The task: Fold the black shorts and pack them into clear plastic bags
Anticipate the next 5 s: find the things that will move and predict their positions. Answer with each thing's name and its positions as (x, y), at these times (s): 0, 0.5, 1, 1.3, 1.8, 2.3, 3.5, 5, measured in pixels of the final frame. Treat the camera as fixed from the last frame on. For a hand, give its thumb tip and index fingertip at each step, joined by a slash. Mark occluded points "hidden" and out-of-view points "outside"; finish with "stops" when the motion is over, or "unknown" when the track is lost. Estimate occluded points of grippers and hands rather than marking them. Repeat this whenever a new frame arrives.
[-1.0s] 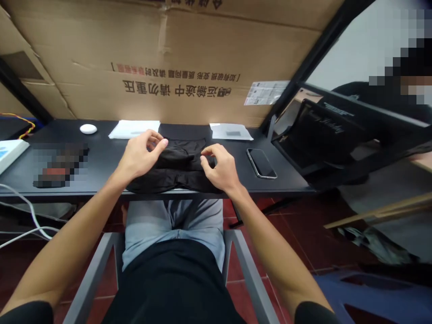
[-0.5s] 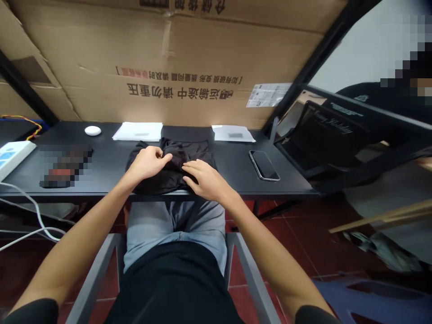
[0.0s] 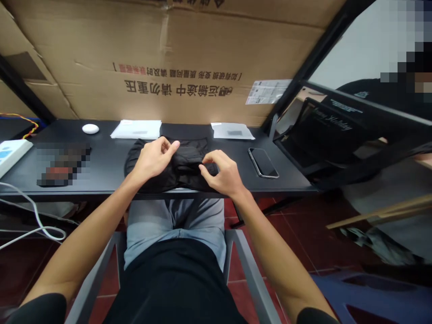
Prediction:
black shorts: (187, 162) (191, 163) (199, 152) (202, 158) (233, 153) (182, 177) (178, 162) hidden
clear plastic bag: (138, 129) (138, 129) (141, 130) (141, 129) (187, 161) (188, 157) (178, 148) (173, 154)
left hand: (180, 144)/(172, 155) (188, 153)/(182, 155) (158, 132)/(153, 128) (132, 134)/(132, 133) (176, 164)/(179, 165) (173, 169)/(178, 169) (173, 154)/(182, 142) (151, 164)/(142, 169)
right hand: (201, 166)/(200, 164) (198, 173)/(191, 166) (211, 163)/(195, 150) (215, 168)/(197, 147) (234, 158)/(234, 137) (190, 187)/(173, 186) (184, 158)/(182, 157) (164, 166)/(166, 169)

